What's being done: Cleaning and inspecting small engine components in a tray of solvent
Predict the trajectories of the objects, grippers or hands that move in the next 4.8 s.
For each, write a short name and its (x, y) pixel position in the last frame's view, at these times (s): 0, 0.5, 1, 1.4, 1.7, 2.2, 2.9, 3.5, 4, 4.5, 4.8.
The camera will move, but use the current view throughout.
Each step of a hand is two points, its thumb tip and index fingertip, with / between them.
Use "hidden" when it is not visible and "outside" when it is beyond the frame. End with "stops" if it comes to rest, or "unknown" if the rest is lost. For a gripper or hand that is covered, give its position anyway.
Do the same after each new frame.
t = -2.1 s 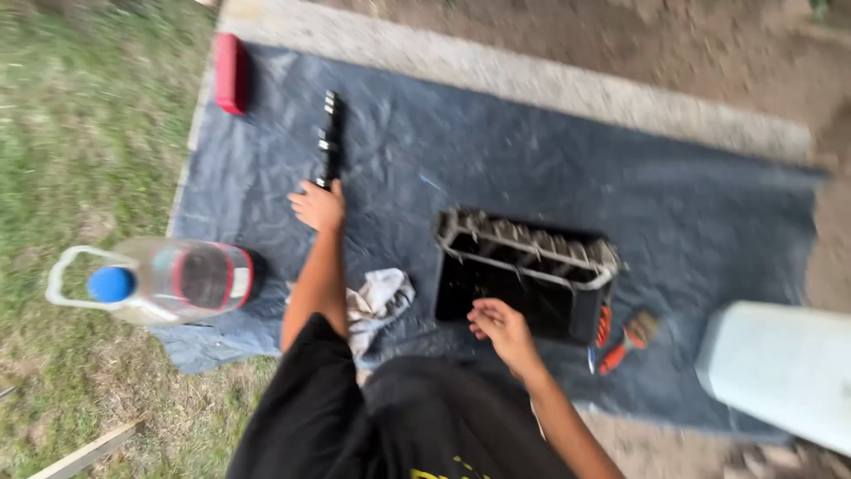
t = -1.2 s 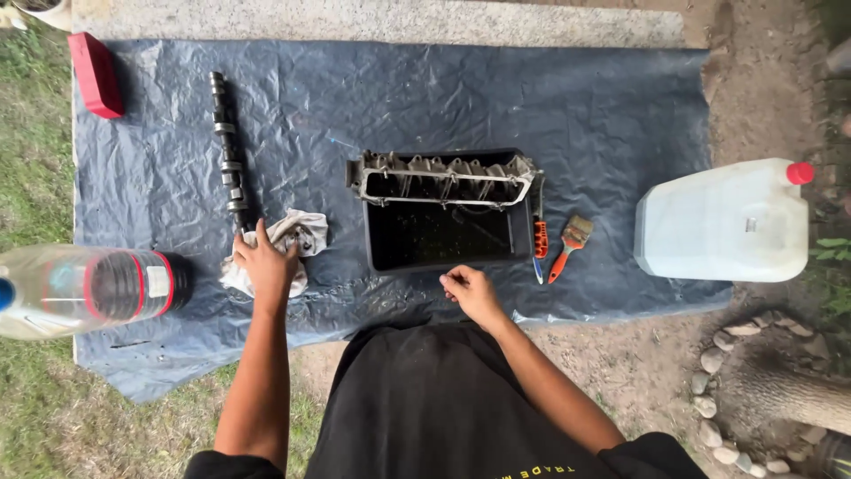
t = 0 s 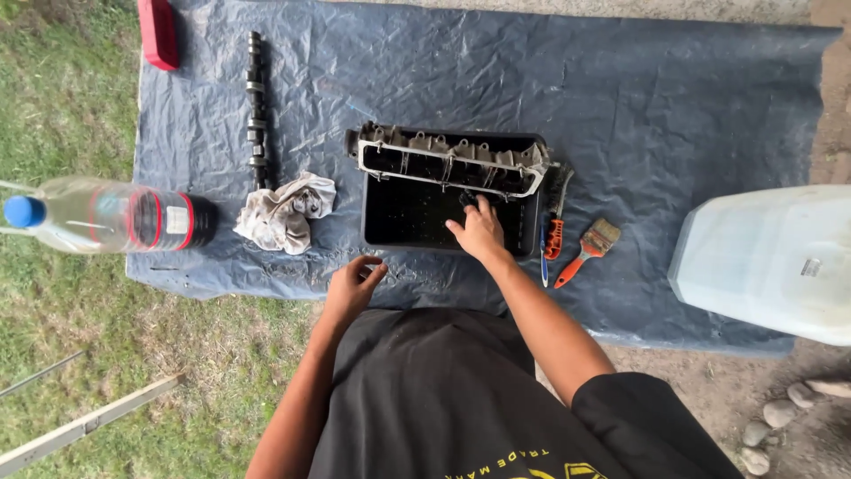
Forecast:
small metal flange cover: hidden (461, 206) (453, 206) (408, 224) (396, 218) (403, 219) (406, 221) (408, 217) (409, 210) stops
small black scrub brush: (476, 208) hidden hidden hidden hidden hidden (433, 223) (428, 217) stops
round timing sprocket: (425, 198) (425, 198) (425, 198) (425, 198) (444, 204) (482, 209) (492, 217) stops
left hand: (387, 266)/(382, 263) (389, 252)/(385, 248) (390, 255)/(388, 250) (409, 228)/(406, 213) (408, 228)/(403, 213) (398, 218)/(396, 197) (407, 230)/(394, 225) (412, 225)/(401, 224) (416, 223)/(405, 208) stops
right hand: (448, 225)/(466, 212) (455, 227)/(462, 227) (440, 218)/(471, 199) (409, 200)/(414, 232) (437, 230)/(449, 221) (459, 232)/(463, 230) (433, 231)/(441, 227) (429, 219)/(430, 216) (435, 208)/(439, 211) stops

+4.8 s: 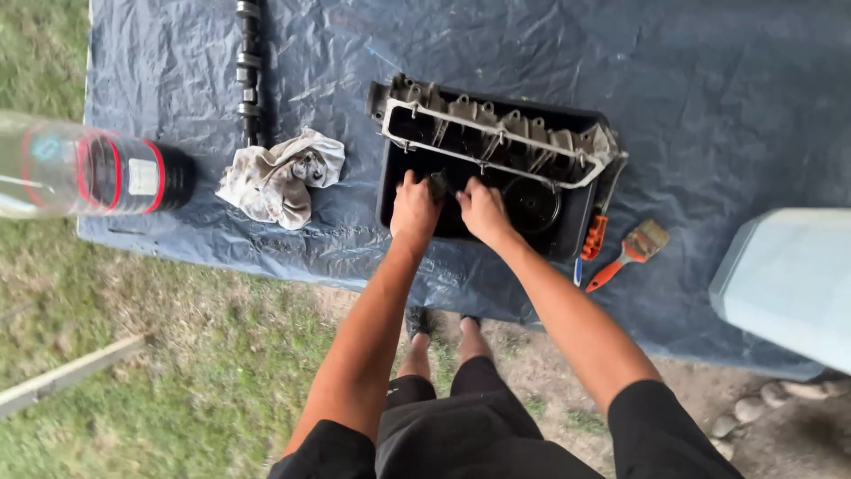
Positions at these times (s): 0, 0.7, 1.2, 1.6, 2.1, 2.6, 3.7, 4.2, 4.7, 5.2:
small black scrub brush: (459, 194) (458, 192) (448, 194) (447, 190) (448, 187) (440, 183) (484, 200) (462, 191) (461, 196) (462, 188)
left hand: (439, 201)/(430, 187) (432, 206)/(430, 188) (422, 205)/(426, 197) (422, 203)/(422, 196) (422, 203)/(419, 198) (414, 205)/(419, 210) (429, 200)/(435, 184) (432, 205)/(429, 191) (428, 198)/(431, 196) (429, 196)/(431, 196)
right hand: (459, 194)/(466, 197) (459, 191)/(462, 197) (448, 193)/(449, 200) (446, 189)/(450, 195) (447, 182)/(450, 188) (439, 192)/(440, 196) (482, 205)/(484, 210) (462, 191)/(464, 197) (462, 194)/(465, 201) (461, 185)/(464, 192)

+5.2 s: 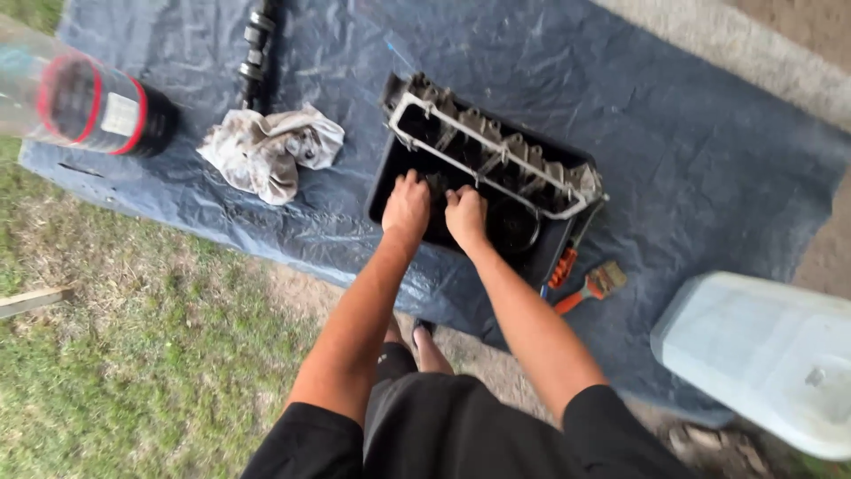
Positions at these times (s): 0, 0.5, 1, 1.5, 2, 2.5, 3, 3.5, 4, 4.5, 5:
small black scrub brush: (451, 194) (451, 194) (448, 187) (450, 192) (464, 197) (479, 202) (493, 207) (464, 204) (509, 211) (471, 200) (474, 204)
left hand: (419, 196)/(420, 196) (418, 196)/(421, 196) (419, 195)/(421, 195) (419, 195)/(421, 195) (418, 198)/(421, 198) (418, 197)/(420, 198) (417, 197)/(418, 197) (415, 199)/(418, 164) stops
right hand: (451, 191)/(452, 198) (451, 191)/(454, 200) (449, 181)/(450, 190) (449, 187)/(452, 195) (453, 163)/(475, 158) (462, 195)/(470, 184) (492, 204)/(492, 197) (458, 205)/(463, 192) (509, 217)/(512, 207) (477, 205)/(477, 195) (465, 207)/(469, 209)

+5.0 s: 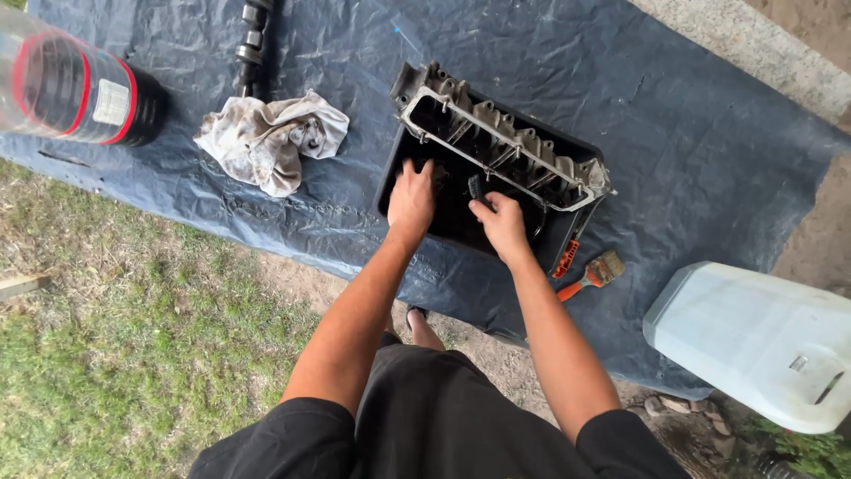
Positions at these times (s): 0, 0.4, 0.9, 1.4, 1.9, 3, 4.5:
small black scrub brush: (481, 200) (498, 222) (507, 224) (481, 194) (317, 60) (477, 190) (478, 188)
left hand: (423, 187)/(429, 164) (417, 191)/(422, 166) (448, 196)/(448, 160) (445, 196)/(447, 167) (432, 200)/(433, 197) (438, 186)/(431, 157) (435, 182)/(440, 161)
right hand: (472, 203)/(476, 204) (488, 216)/(484, 216) (498, 212)/(493, 214) (475, 198)/(473, 206) (309, 68)/(312, 82) (481, 192)/(482, 185) (482, 194)/(478, 189)

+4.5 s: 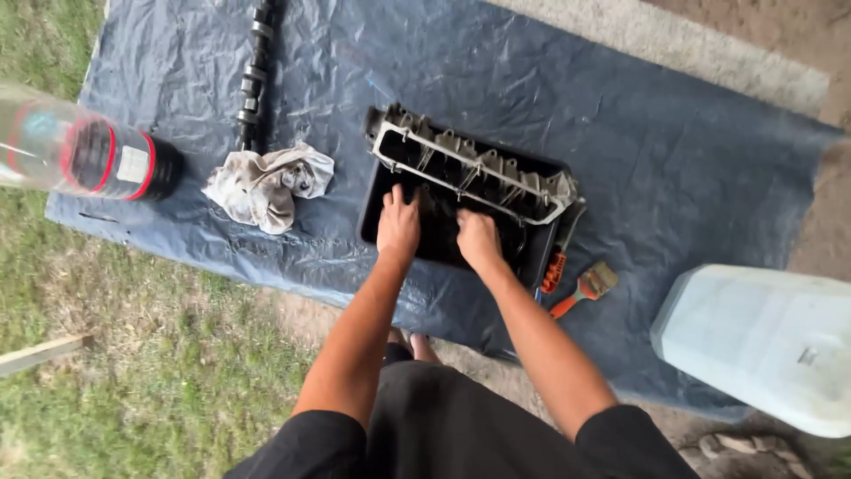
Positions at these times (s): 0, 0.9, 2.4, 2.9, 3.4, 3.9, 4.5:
small black scrub brush: (456, 214) (447, 218) (449, 218) (443, 206) (442, 202) (447, 216) (441, 220)
left hand: (413, 212)/(416, 193) (420, 212)/(415, 213) (411, 213)/(414, 212) (412, 211)/(415, 207) (411, 214)/(413, 212) (415, 219)/(409, 199) (404, 215)/(404, 195)
right hand: (459, 219)/(457, 216) (448, 223)/(444, 218) (454, 225)/(448, 220) (450, 217)/(444, 210) (447, 210)/(441, 203) (449, 221)/(445, 214) (439, 223)/(435, 218)

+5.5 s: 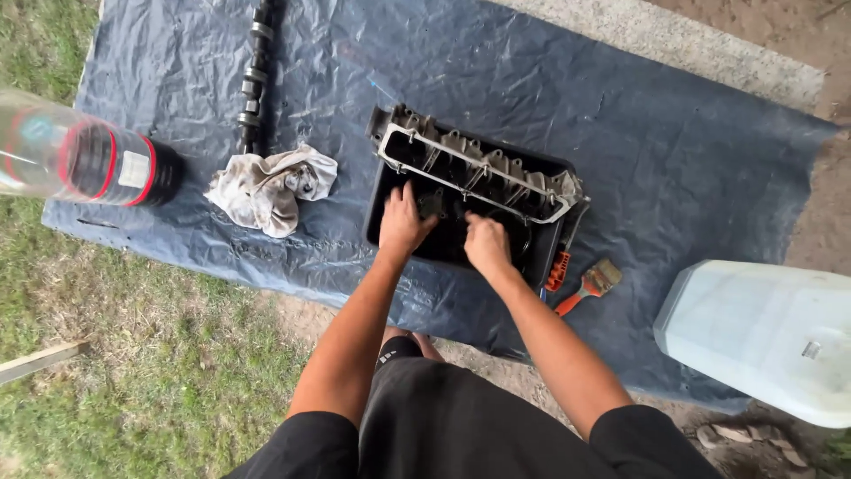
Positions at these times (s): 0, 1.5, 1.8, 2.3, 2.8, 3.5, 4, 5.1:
small black scrub brush: (468, 217) (455, 216) (442, 205) (449, 217) (445, 211) (443, 210) (445, 213) (466, 224)
left hand: (436, 219)/(408, 182) (407, 218)/(416, 206) (409, 215)/(415, 184) (407, 218)/(408, 183) (412, 216)/(417, 199) (425, 225)/(417, 208) (431, 226)/(415, 206) (427, 225)/(419, 189)
right hand: (471, 224)/(467, 217) (456, 222)/(450, 219) (443, 206)/(437, 205) (451, 222)/(447, 219) (448, 214)/(443, 209) (445, 219)/(436, 208) (450, 223)/(444, 224) (468, 232)/(467, 225)

